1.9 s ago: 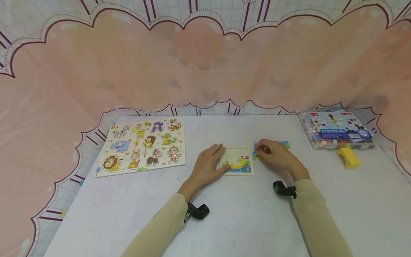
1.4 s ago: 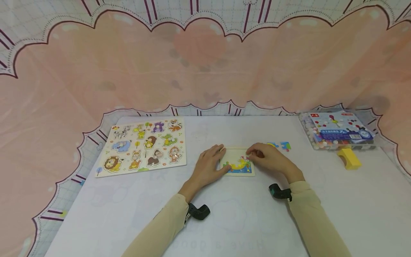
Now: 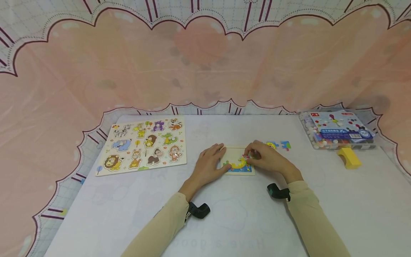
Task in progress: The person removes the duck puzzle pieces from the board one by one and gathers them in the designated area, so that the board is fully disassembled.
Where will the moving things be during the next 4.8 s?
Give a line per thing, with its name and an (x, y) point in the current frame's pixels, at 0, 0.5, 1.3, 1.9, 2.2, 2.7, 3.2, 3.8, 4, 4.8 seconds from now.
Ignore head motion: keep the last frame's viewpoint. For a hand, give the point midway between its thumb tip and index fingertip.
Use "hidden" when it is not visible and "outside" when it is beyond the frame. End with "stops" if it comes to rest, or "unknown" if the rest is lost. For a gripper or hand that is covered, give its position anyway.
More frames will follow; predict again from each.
pink, green and yellow edge puzzle piece: (245, 159) (245, 159) (244, 159) (244, 160) (244, 160) (259, 151) (271, 151) (278, 152) (280, 152) (285, 155)
right hand: (241, 159) (241, 157) (241, 157) (242, 157) (241, 157) (254, 148) (267, 146) (274, 147) (275, 148) (281, 151)

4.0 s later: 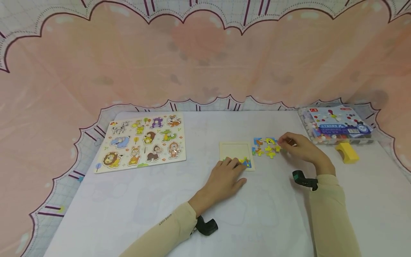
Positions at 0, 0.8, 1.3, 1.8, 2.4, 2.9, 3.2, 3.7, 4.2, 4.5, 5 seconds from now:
blue and green corner puzzle piece: (227, 162) (227, 162) (227, 162) (227, 162) (227, 162) (227, 162) (227, 163) (227, 162) (228, 161) (229, 159) (236, 156)
right hand: (274, 144) (279, 147) (277, 145) (252, 147) (232, 155) (231, 157) (227, 157) (226, 156) (225, 156) (226, 154) (235, 150)

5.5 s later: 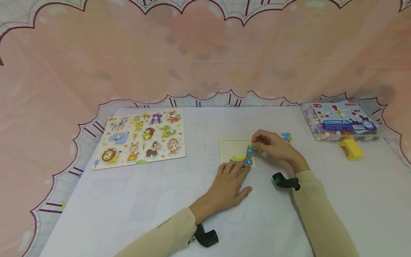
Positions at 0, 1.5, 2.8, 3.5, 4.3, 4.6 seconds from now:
blue and green corner puzzle piece: (250, 151) (260, 160) stops
left hand: (246, 177) (243, 172) (225, 155) (224, 157) (224, 158) unknown
right hand: (248, 144) (255, 154) (247, 152) (237, 159) stops

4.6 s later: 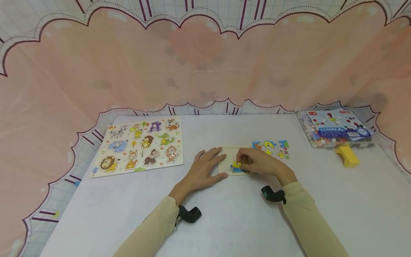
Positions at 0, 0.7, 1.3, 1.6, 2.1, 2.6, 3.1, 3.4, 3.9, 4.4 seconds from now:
yellow and blue edge puzzle piece: (237, 168) (239, 166) (244, 166) (247, 166) (255, 165) (259, 165) (266, 165) (268, 165) (273, 166) (273, 167)
right hand: (234, 166) (236, 162) (242, 162) (245, 161) (251, 161) (257, 161) (262, 161) (266, 161) (271, 162) (270, 162)

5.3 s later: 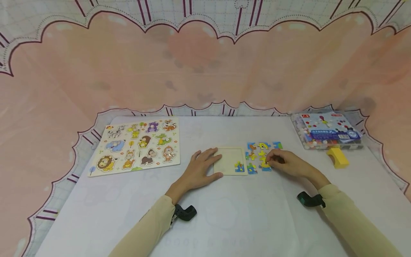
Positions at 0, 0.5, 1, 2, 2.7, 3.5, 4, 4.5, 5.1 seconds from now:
blue corner puzzle piece with yellow tab: (240, 168) (240, 168) (240, 168) (239, 167) (239, 167) (248, 166) (254, 164) (262, 164) (272, 165)
right hand: (263, 162) (262, 161) (248, 162) (233, 166) (233, 166) (242, 163) (248, 161) (256, 161) (265, 160)

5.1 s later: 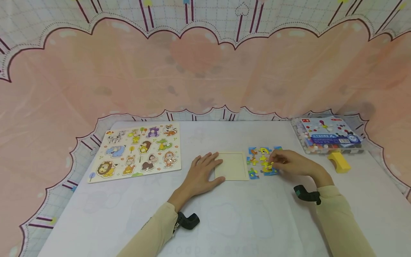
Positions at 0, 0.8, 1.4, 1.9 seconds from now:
blue corner puzzle piece with yellow tab: (274, 169) (284, 170) stops
right hand: (267, 164) (277, 163) stops

